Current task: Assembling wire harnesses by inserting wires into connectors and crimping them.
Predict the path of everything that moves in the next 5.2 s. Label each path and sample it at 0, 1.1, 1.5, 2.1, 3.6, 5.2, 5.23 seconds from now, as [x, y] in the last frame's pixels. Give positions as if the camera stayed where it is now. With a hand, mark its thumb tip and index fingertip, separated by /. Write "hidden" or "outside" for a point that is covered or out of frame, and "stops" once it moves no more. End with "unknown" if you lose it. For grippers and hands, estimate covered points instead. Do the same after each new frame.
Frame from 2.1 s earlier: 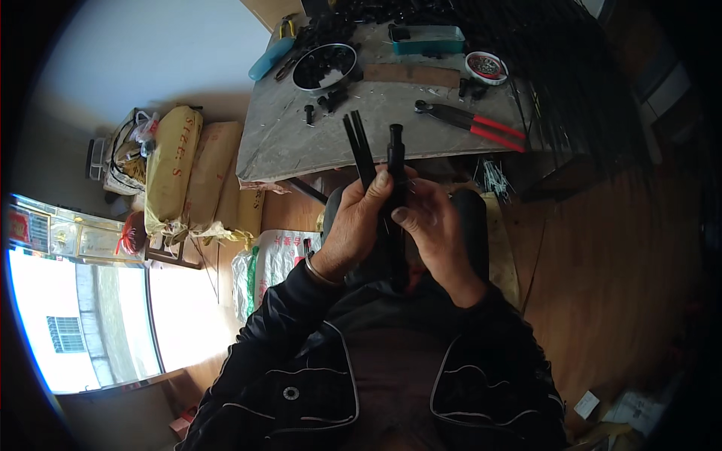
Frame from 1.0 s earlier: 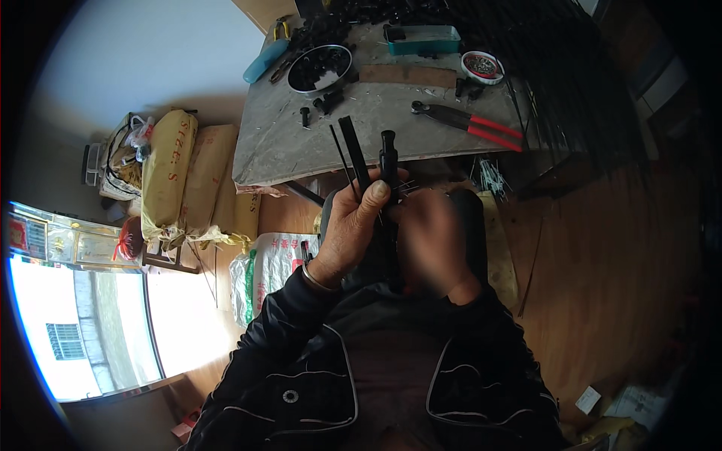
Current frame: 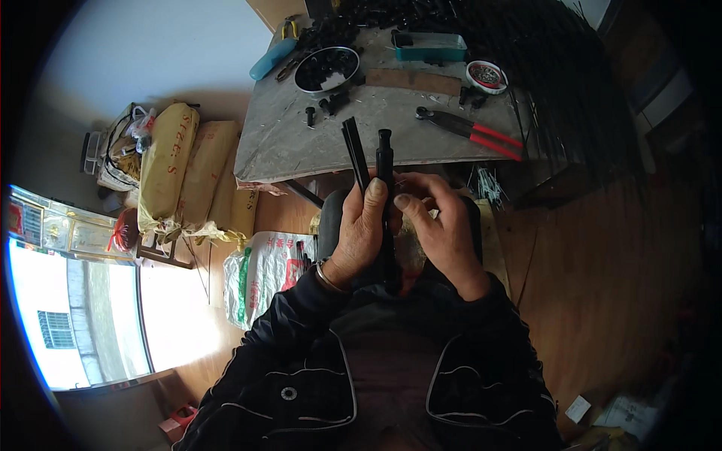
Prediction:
bundle of black rods with central shaft: [380, 205] [383, 201] [364, 195] [371, 195] [383, 202] stops
red-handled pincers: [468, 130] [462, 127] [480, 127] [445, 194] [429, 264] [435, 262] [436, 262]
left hand: [378, 179]/[396, 180] [385, 187]/[403, 187] [372, 174]/[385, 188] [376, 173]/[389, 180] [386, 185]/[406, 198] [376, 176]/[410, 202] [378, 176]/[410, 202]
right hand: [397, 201]/[405, 176] [477, 132]/[487, 131] [479, 149]/[487, 145] [473, 206]/[473, 194] [442, 283]/[433, 293] [440, 273]/[438, 291] [442, 273]/[439, 290]

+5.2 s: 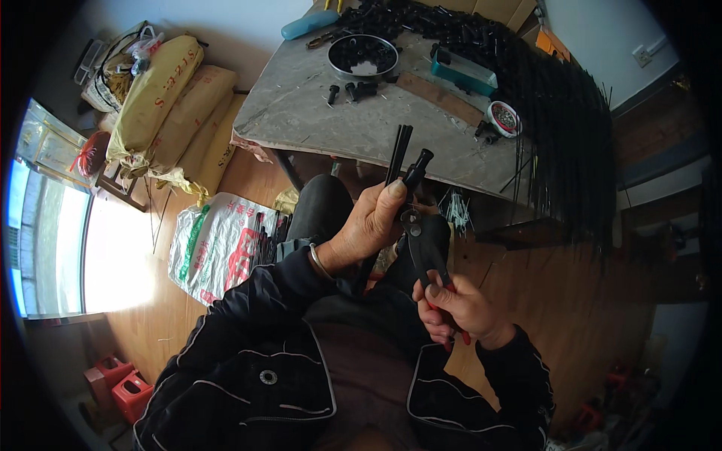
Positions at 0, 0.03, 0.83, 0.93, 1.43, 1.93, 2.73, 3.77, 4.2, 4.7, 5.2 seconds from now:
red-handled pincers: [432, 273] [432, 274] [446, 257] [445, 259] [452, 244] [459, 222] [435, 251] [434, 266] [438, 265] stops
left hand: [401, 178]/[416, 210] [402, 178]/[417, 211] [405, 181]/[418, 210] [403, 179]/[417, 210] [408, 182]/[420, 208] [404, 181]/[406, 200] [414, 184]/[414, 198] [395, 187]/[404, 202] [403, 189]/[409, 200] [401, 192]/[410, 205] [408, 197]/[415, 212]
right hand: [427, 284]/[419, 300] [429, 284]/[420, 299] [443, 275]/[452, 274] [438, 279]/[446, 283] [455, 270]/[463, 265] [478, 242]/[487, 225] [439, 278]/[437, 264] [448, 292]/[439, 286] [455, 284]/[442, 275] [444, 278]/[437, 272] [439, 300]/[435, 281]

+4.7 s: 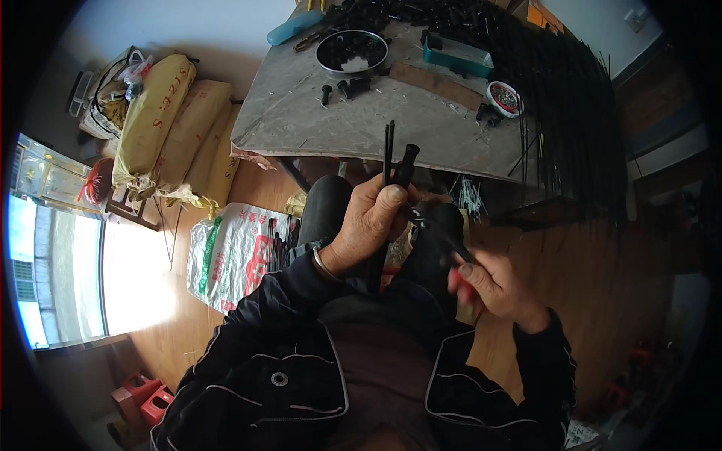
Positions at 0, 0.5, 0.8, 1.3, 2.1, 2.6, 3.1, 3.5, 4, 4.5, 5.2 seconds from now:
bundle of black rods with central shaft: [390, 202] [395, 206] [396, 201] [402, 201] [400, 197] [405, 198] [404, 199] [399, 195] [388, 174] [390, 171] [390, 183]
red-handled pincers: [450, 257] [453, 257] [443, 269] [461, 256] [451, 269] [455, 272] [446, 275] [438, 274] [504, 121] [502, 88] [532, 91]
left hand: [404, 187]/[416, 198] [411, 192]/[422, 206] [408, 183]/[420, 199] [413, 179]/[428, 198] [412, 174]/[429, 203] [416, 175]/[437, 209] [412, 174]/[433, 213] [413, 172]/[432, 207] [392, 140]/[409, 168] [397, 140]/[412, 169] [400, 153]/[417, 180]
right hand: [457, 271]/[450, 265] [454, 294]/[449, 274] [435, 281]/[425, 266] [457, 273]/[450, 252] [446, 280]/[432, 263] [452, 284]/[432, 267] [441, 284]/[419, 270] [430, 269]/[413, 292] [498, 130]/[505, 121] [502, 95]/[510, 95] [516, 84]/[515, 91]

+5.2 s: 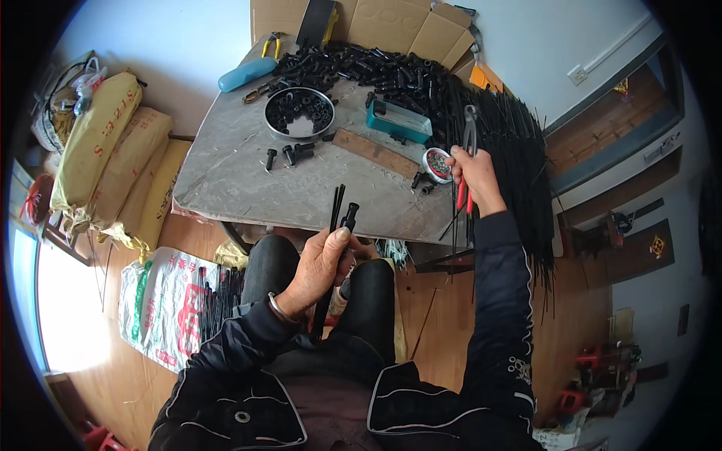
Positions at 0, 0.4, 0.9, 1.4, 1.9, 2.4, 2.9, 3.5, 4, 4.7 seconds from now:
bundle of black rods with central shaft: [334, 254] [331, 262] [339, 277] [327, 268] [330, 269] [331, 270] [332, 268] [325, 266] [338, 268] [331, 262]
red-handled pincers: [467, 158] [396, 242] [382, 247] [382, 262] [381, 266] [383, 269] [382, 269] [380, 283] [387, 335] [378, 325]
left hand: [345, 228]/[358, 250] [338, 241]/[354, 239] [349, 261]/[356, 266] [333, 249]/[354, 244] [336, 249]/[355, 247] [339, 247]/[355, 247] [340, 247]/[356, 248] [327, 239]/[359, 264] [342, 244]/[366, 277] [327, 235]/[353, 268]
right hand: [453, 151]/[451, 157] [387, 225]/[377, 240] [370, 231]/[368, 235] [361, 254]/[353, 259] [358, 259]/[348, 262] [360, 258]/[349, 265] [361, 259]/[350, 263] [370, 280]/[364, 279] [375, 332]/[363, 332] [357, 323]/[359, 326]

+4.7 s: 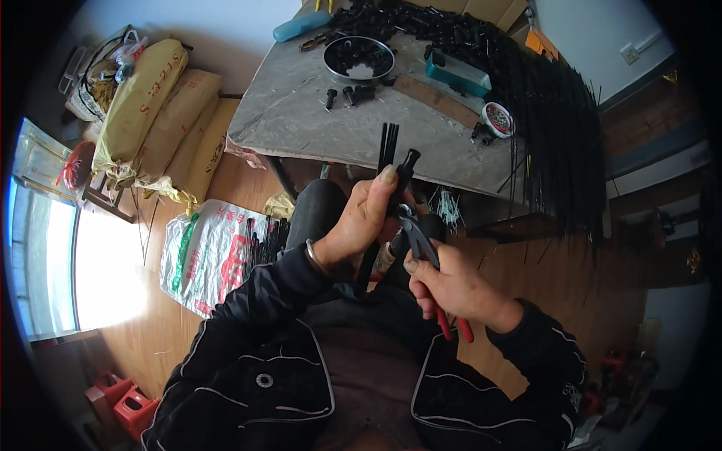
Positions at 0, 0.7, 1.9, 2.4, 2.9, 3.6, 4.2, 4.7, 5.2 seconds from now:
bundle of black rods with central shaft: [386, 198] [388, 199] [415, 236] [426, 245] [405, 243] [401, 228] [390, 216] [393, 209] [390, 224]
red-handled pincers: [430, 268] [444, 260] [443, 154] stops
small black plastic cap: hidden hidden hidden hidden hidden hidden hidden [408, 104] [398, 167]
left hand: [384, 168]/[408, 209] [397, 172]/[414, 201] [333, 171]/[354, 189] [473, 255]/[474, 223] [426, 212]/[417, 211] [434, 186]/[427, 199] [377, 69]/[368, 67] [400, 96]/[410, 98] [389, 155]/[405, 159]
right hand: [407, 266]/[409, 270] [415, 254]/[419, 260] [507, 271]/[488, 262] [419, 219]/[416, 220] [404, 229]/[413, 223] [411, 209]/[420, 209] [398, 207]/[402, 206] [397, 196]/[396, 193] [388, 200]/[386, 201]

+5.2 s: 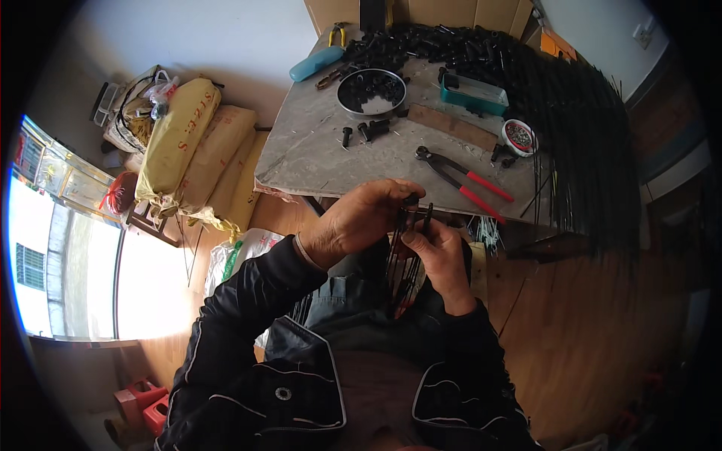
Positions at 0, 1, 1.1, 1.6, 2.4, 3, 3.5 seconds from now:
bundle of black rods with central shaft: [406, 257] [410, 260] [410, 260] [412, 261] [415, 259] [416, 269] [412, 278]
small black plastic cap: [411, 201] [420, 206] [420, 206] [424, 212] [428, 212] [429, 227] [431, 240]
left hand: [401, 191]/[419, 192] [416, 189]/[426, 199] [418, 190]/[426, 202] [425, 194]/[426, 200] [426, 224]/[433, 206] [422, 231]/[433, 216] [427, 240]/[451, 235]
right hand: [405, 233]/[404, 233] [409, 236]/[408, 236] [410, 235]/[408, 235] [413, 234]/[412, 236] [422, 231]/[423, 234] [421, 242]/[422, 246] [416, 254]/[416, 248]

